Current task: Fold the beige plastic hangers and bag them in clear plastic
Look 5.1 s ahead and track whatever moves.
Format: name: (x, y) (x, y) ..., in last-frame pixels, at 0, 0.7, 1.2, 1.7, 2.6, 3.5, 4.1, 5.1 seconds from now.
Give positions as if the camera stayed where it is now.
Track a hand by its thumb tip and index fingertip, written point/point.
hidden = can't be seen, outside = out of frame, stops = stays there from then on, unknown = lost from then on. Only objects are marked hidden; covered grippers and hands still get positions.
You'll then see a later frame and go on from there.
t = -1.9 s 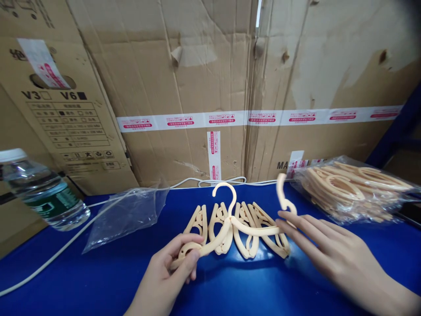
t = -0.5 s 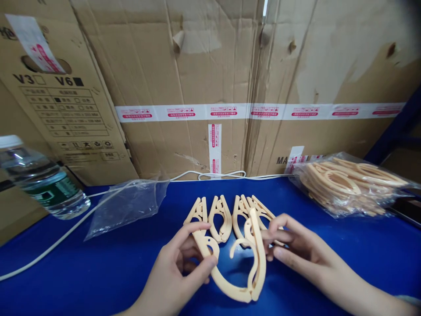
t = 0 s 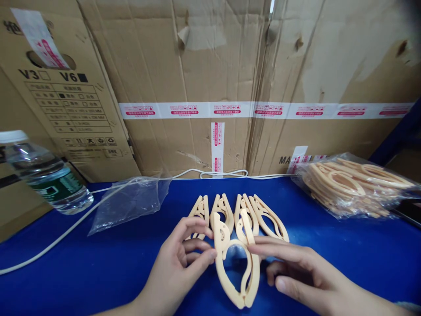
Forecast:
beige folding plastic hanger: (237, 258) (243, 256) (247, 253) (251, 264) (291, 216) (289, 211) (272, 190) (278, 198)
beige folding plastic hanger: (270, 220) (270, 220) (270, 220) (270, 220) (270, 220) (265, 213) (252, 190) (256, 199)
beige folding plastic hanger: (245, 213) (245, 213) (245, 213) (245, 213) (245, 213) (246, 215) (235, 192) (238, 198)
beige folding plastic hanger: (222, 215) (222, 215) (222, 215) (222, 215) (222, 215) (220, 214) (216, 189) (218, 196)
beige folding plastic hanger: (198, 216) (198, 216) (198, 216) (198, 216) (198, 216) (198, 216) (198, 191) (198, 198)
left hand: (217, 247)/(208, 228) (226, 283)/(235, 249) (225, 289)/(230, 248) (241, 308)/(243, 248) (220, 301)/(240, 272) (239, 294)/(240, 232) (228, 231)/(230, 203) (160, 195)/(171, 177)
right hand: (275, 280)/(254, 251) (278, 283)/(256, 250) (280, 274)/(258, 247) (282, 282)/(258, 258) (300, 225)/(288, 211) (268, 274)/(249, 221) (245, 225)/(237, 195) (261, 242)/(254, 224)

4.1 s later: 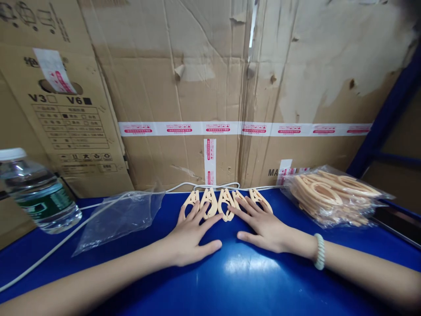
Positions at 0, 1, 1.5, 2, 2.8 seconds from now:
beige folding plastic hanger: (261, 202) (266, 210) stops
beige folding plastic hanger: (242, 203) (246, 211) stops
clear plastic bag: (120, 219) (120, 219) (184, 244) (242, 289) (242, 302)
left hand: (219, 245)/(222, 216) (152, 210)/(164, 192) outside outside outside
right hand: (236, 239)/(229, 208) (250, 255)/(244, 237) (271, 226)/(260, 219) (268, 247)/(255, 230) (254, 287)/(241, 254)

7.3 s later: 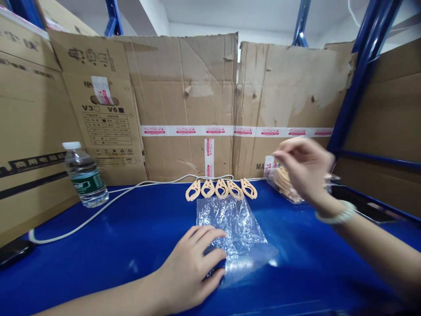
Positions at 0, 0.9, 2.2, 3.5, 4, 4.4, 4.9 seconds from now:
beige folding plastic hanger: (249, 189) (266, 205) (239, 215) (231, 212) stops
beige folding plastic hanger: (235, 190) (235, 190) (235, 190) (251, 192) (222, 260) (206, 225) (203, 222)
clear plastic bag: (232, 235) (232, 235) (223, 233) (230, 242) (227, 240) (225, 236) (224, 241)
left hand: (221, 264)/(227, 260) (221, 264)/(229, 265) (232, 277)/(239, 277) (208, 278)/(214, 249) (205, 277)/(213, 243) (203, 278)/(214, 245) (203, 279)/(214, 246)

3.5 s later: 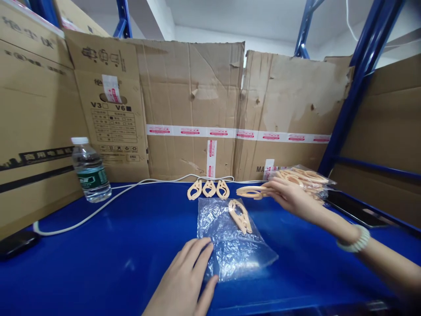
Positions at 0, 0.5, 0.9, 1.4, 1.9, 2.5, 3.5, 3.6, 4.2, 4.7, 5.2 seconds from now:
beige folding plastic hanger: (253, 192) (226, 253) (209, 222) (205, 218) stops
beige folding plastic hanger: (223, 190) (223, 190) (223, 190) (223, 190) (226, 190) (253, 191) (229, 210) stops
beige folding plastic hanger: (209, 189) (209, 189) (209, 189) (209, 189) (209, 189) (209, 189) (209, 189) (209, 189) (209, 188) (216, 189) (250, 216)
clear plastic bag: (232, 239) (230, 236) (229, 232) (229, 235) (229, 235) (229, 235) (224, 230) stops
left hand: (211, 271)/(216, 245) (208, 271)/(216, 239) (206, 272)/(218, 240) (206, 272)/(218, 242) (200, 269)/(215, 246) (205, 272)/(221, 240) (205, 270)/(217, 240) (206, 271)/(217, 245) (201, 270)/(213, 248) (205, 273)/(214, 242) (205, 273)/(214, 237)
right hand: (268, 191)/(262, 192) (244, 282)/(239, 290) (218, 258)/(208, 246) (226, 230)/(222, 230) (224, 192)/(221, 187) (264, 187)/(259, 186) (232, 228)/(234, 229) (230, 234)/(234, 235) (211, 190)/(204, 185) (225, 189)/(220, 189) (277, 210)/(267, 205)

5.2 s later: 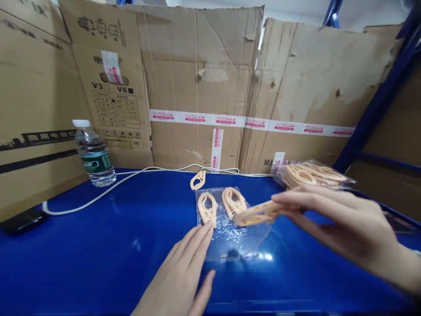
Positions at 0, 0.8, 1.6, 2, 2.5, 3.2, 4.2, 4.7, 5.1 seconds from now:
beige folding plastic hanger: (237, 204) (237, 204) (237, 204) (237, 204) (237, 204) (237, 204) (240, 221) (242, 221) hidden
beige folding plastic hanger: (208, 210) (208, 210) (208, 210) (208, 210) (208, 210) (208, 210) (204, 227) (204, 227) hidden
beige folding plastic hanger: (232, 204) (232, 204) (232, 204) (232, 204) (232, 204) (232, 204) (232, 221) (233, 221) hidden
beige folding plastic hanger: (259, 214) (206, 204) (206, 205) (206, 205) (206, 205) (206, 205) (203, 224) (203, 224) hidden
beige folding plastic hanger: (198, 179) (198, 179) (195, 181) (223, 175) (239, 239) (224, 204) (225, 222) (225, 221) hidden
clear plastic bag: (230, 223) (227, 220) (228, 224) (228, 224) (227, 223) (228, 223) (221, 227) (219, 226) (249, 212)
right hand: (291, 209)/(280, 203) (217, 239)/(209, 230) (201, 183)/(199, 179) (234, 171)/(227, 171) (268, 265)/(256, 275) (258, 216)/(244, 218) (249, 226)/(247, 214) (259, 237)/(258, 242) (298, 194)/(294, 202)

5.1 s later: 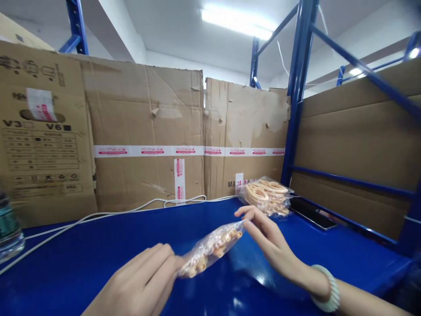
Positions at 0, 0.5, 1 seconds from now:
clear plastic bag: (212, 248) (267, 206) (265, 186)
right hand: (246, 220)/(246, 228) (267, 169)/(267, 174) (262, 171)/(266, 169)

